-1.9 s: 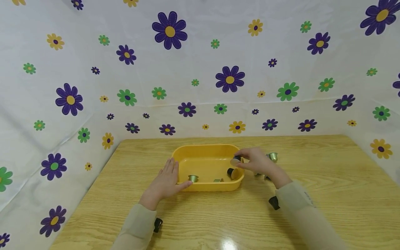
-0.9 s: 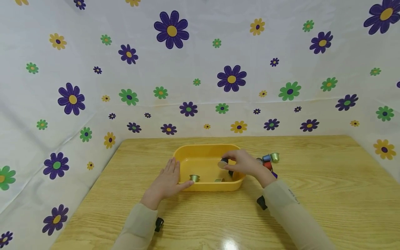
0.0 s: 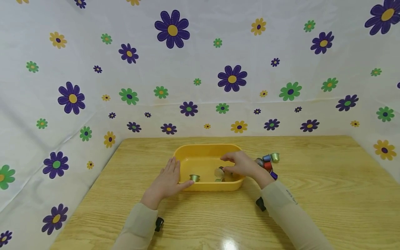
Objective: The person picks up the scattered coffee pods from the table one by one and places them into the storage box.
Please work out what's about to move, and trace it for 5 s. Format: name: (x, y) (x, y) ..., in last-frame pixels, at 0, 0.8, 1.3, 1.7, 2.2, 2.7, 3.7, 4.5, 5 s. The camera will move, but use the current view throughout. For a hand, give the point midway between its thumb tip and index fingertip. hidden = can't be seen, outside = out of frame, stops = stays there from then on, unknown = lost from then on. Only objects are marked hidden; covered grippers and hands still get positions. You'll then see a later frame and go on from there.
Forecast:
right hand: (214, 162) (217, 163) (223, 161) (229, 160) (237, 159) (247, 162) (258, 167) stops

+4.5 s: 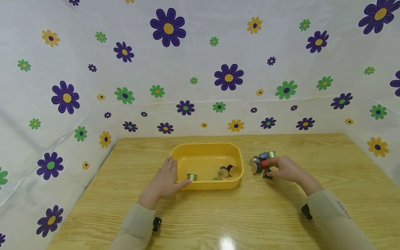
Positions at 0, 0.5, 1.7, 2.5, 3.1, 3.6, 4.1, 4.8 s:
purple coffee pod: (267, 174) (267, 174) (269, 172) (268, 172) (267, 170) (263, 168) (257, 168) (245, 167)
right hand: (255, 167) (254, 167) (254, 171) (254, 171) (253, 168) (250, 166) (243, 167) (232, 166)

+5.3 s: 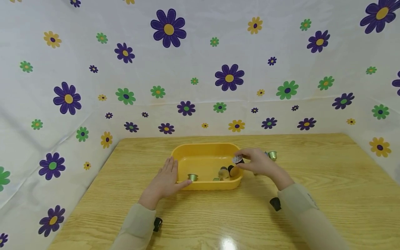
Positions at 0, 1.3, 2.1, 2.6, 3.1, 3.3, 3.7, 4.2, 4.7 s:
purple coffee pod: (239, 160) (232, 151) (222, 159) stops
right hand: (227, 159) (221, 150) (220, 149) (221, 149) (224, 149) (226, 149) (234, 149) (240, 150) (248, 150)

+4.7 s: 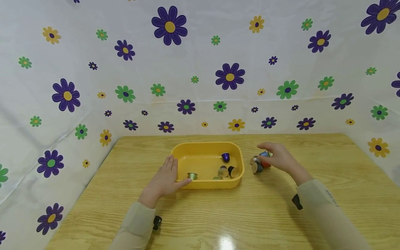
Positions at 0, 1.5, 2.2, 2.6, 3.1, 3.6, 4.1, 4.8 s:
right hand: (248, 150) (255, 158) (254, 163) (256, 165) (256, 166) (256, 164) (254, 160) (252, 157)

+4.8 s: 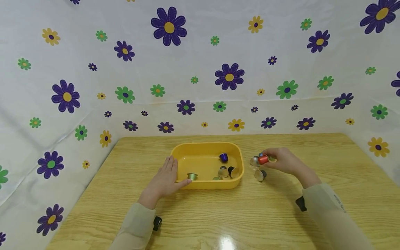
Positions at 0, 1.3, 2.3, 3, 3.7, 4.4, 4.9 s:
red coffee pod: (264, 160) (229, 159) (213, 165) (211, 168) (208, 169) (212, 173) (206, 175)
right hand: (252, 157) (219, 157) (205, 162) (203, 164) (201, 165) (201, 165) (208, 162)

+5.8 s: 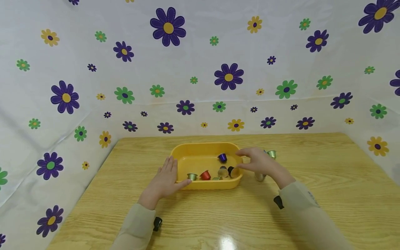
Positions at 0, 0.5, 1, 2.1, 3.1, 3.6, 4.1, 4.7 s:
dark gray coffee pod with gold lid: (259, 176) (259, 176) (259, 176) (260, 173) (259, 174) (261, 172) (260, 167) (252, 165)
right hand: (228, 158) (239, 157) (244, 160) (249, 168) (249, 171) (249, 169) (248, 164) (241, 161)

